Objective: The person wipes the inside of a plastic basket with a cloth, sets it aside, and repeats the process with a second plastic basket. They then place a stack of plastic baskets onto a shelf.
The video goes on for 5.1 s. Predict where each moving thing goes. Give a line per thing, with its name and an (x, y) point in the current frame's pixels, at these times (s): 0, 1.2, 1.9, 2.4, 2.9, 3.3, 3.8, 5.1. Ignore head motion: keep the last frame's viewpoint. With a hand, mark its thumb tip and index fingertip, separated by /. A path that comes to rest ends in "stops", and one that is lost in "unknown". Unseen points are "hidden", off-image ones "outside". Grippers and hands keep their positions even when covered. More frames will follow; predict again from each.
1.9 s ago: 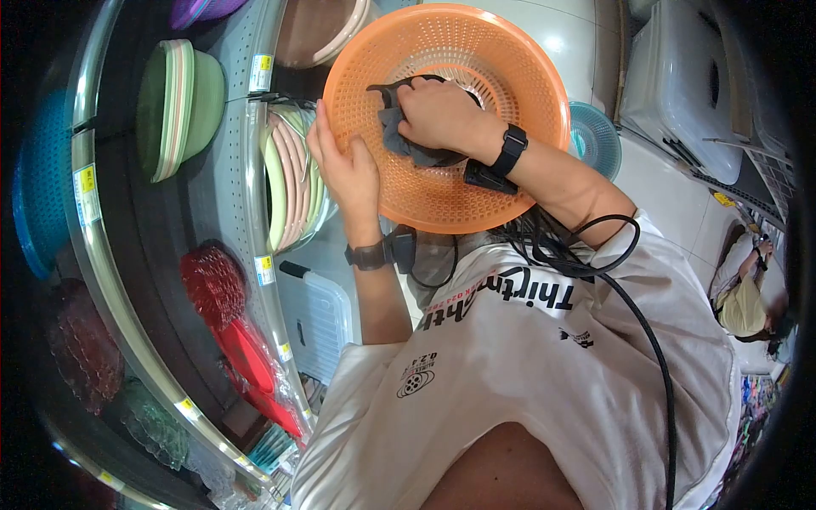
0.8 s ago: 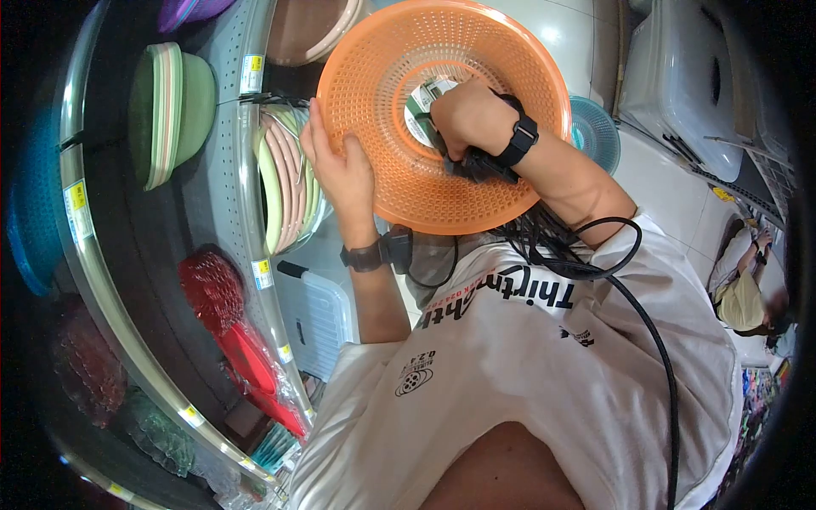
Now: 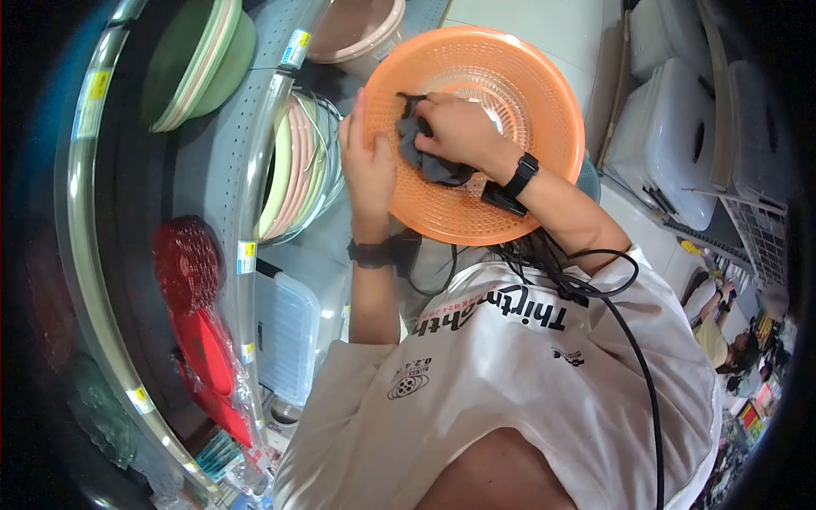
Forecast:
dark gray cloth: (430, 147) (386, 163) (239, 159) stops
orange plastic basket: (469, 133) (323, 202) (348, 184) (404, 162) (551, 71) (580, 105) (580, 198) (588, 200)
orange plastic basket: (469, 136) (411, 159) (402, 158) (435, 151) (437, 144) (453, 138) (466, 132) (486, 133)
left hand: (378, 131)/(362, 91) (346, 166)/(361, 138) (353, 167)/(359, 141) (357, 175)/(367, 151) (365, 165)/(365, 144) (365, 164)/(365, 138) (371, 152)/(369, 129) (396, 165)/(380, 130)
right hand: (424, 140)/(428, 122) (340, 173)/(321, 140) (473, 68)/(484, 23) (558, 113)/(563, 84) (643, 97)/(633, 79) (602, 158)/(590, 156) (580, 230)/(580, 231) (583, 224)/(579, 233)

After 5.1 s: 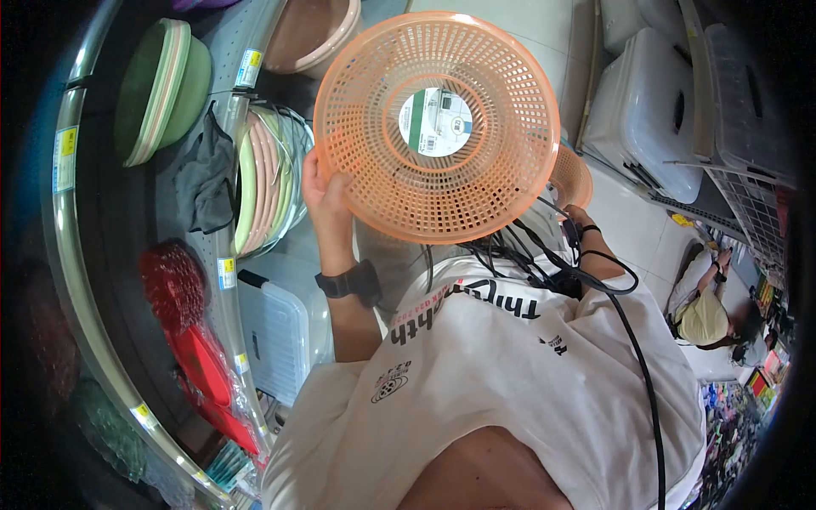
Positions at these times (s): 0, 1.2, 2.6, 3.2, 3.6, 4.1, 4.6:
dark gray cloth: (205, 176) (205, 176) (207, 165) (208, 158) (276, 124) (351, 127) (347, 125)
orange plastic basket: (566, 181) (553, 163) (570, 160) stops
orange plastic basket: (436, 127) (415, 129) (390, 119) (393, 125) (404, 127) (422, 132) (406, 135)
left hand: (347, 172)/(330, 139) (329, 177)/(309, 147) (218, 195)/(186, 186) (199, 193)/(182, 186) (231, 165)/(199, 148) (334, 173)/(306, 132) (330, 174)/(304, 140)
right hand: (563, 205)/(560, 215) (556, 180)/(551, 187) (473, 87)/(465, 75) (474, 92)/(467, 78) (475, 92)/(467, 78) (482, 65)/(495, 28) (434, 58)/(431, 38)

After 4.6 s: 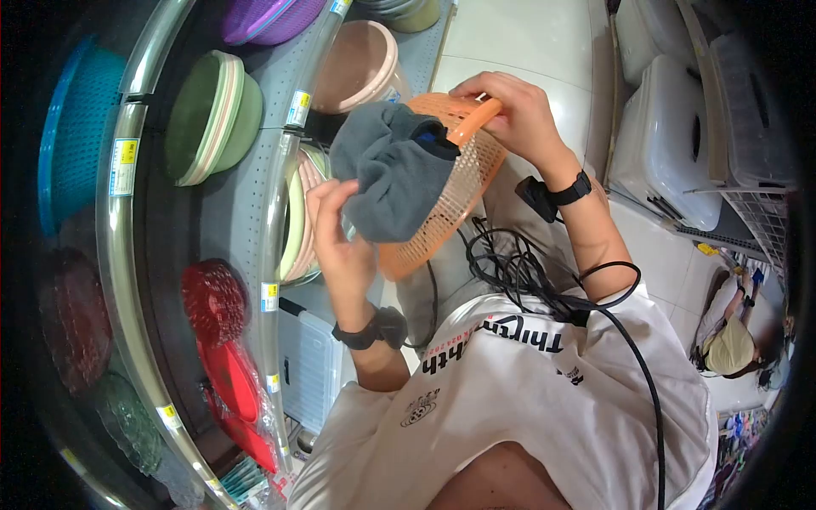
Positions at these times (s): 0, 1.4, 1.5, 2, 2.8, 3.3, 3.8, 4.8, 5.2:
dark gray cloth: (391, 170) (400, 167) (400, 168) (394, 172) (430, 180) (422, 173) (426, 174) (417, 174) (411, 173)
left hand: (376, 213)/(355, 183) (380, 214)/(358, 186) (379, 214)/(358, 186) (377, 219)/(354, 191) (399, 229)/(383, 200) (394, 220)/(385, 192) (395, 221)/(388, 194) (386, 223)/(379, 195) (391, 219)/(372, 194)
right hand: (466, 111)/(463, 94) (487, 112)/(482, 107) (485, 113)/(480, 108) (480, 117)/(491, 85) (466, 126)/(474, 111) (462, 118)/(468, 105) (465, 114)/(472, 104) (473, 103)/(472, 101) (477, 106)/(470, 103)

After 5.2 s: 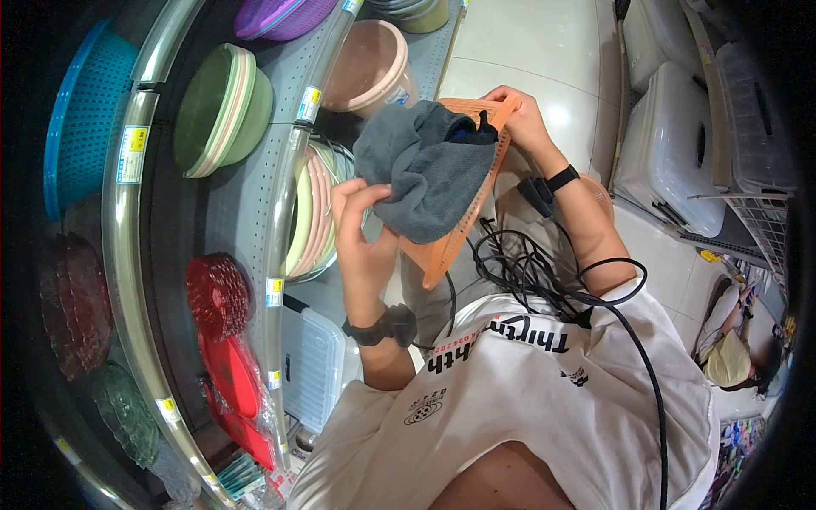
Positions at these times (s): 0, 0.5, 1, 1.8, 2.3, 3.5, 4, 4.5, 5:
right hand: (488, 107)/(481, 104) (484, 107)/(479, 92) (455, 137)/(453, 110) (469, 129)/(480, 113) (470, 124)/(482, 107) (473, 110)/(481, 100) (474, 109)/(482, 99) (472, 114)/(485, 99) (476, 107)/(487, 96)

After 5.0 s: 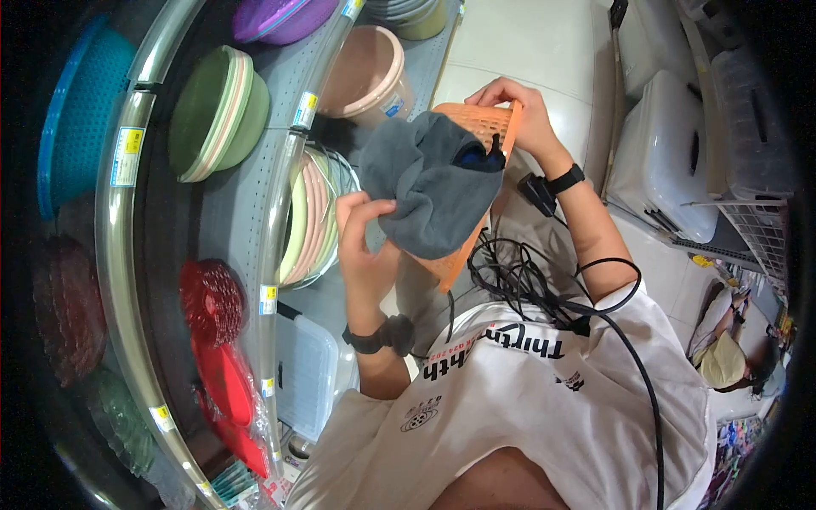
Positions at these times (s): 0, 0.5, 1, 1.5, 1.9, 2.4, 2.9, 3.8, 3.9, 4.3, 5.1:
dark gray cloth: (430, 182) (418, 175) (388, 178) (394, 182) (394, 182) (387, 184) (388, 186) (393, 186) (402, 187) (389, 184) (383, 181)
orange plastic basket: (454, 193) (447, 186) (443, 189) (423, 206) (430, 205) (431, 187) (439, 182) (444, 177) (442, 186) (439, 195) (439, 193)
left hand: (405, 230)/(390, 206) (388, 229)/(382, 203) (375, 226)/(356, 206) (379, 229)/(359, 210) (379, 230)/(361, 212) (378, 234)/(357, 217) (377, 231)/(354, 217) (374, 240)/(355, 222) (375, 242)/(361, 221) (379, 228)/(355, 212) (374, 228)/(350, 210)
right hand: (474, 116)/(486, 105) (479, 103)/(484, 106) (486, 123)/(483, 121) (443, 159)/(415, 107) (440, 160)/(423, 113) (445, 133)/(442, 99) (469, 108)/(469, 99) (490, 133)/(476, 68) (468, 150)/(447, 95) (455, 154)/(452, 125) (456, 150)/(456, 122)

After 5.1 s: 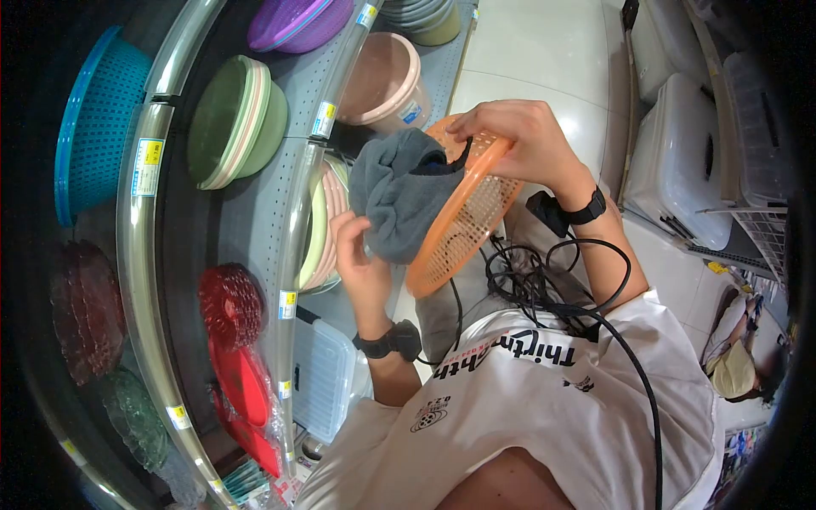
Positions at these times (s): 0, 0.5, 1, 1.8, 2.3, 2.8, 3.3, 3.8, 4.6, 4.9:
right hand: (473, 163)/(472, 136) (470, 157)/(474, 133) (464, 160)/(475, 134) (469, 148)/(482, 127) (472, 146)/(486, 127) stops

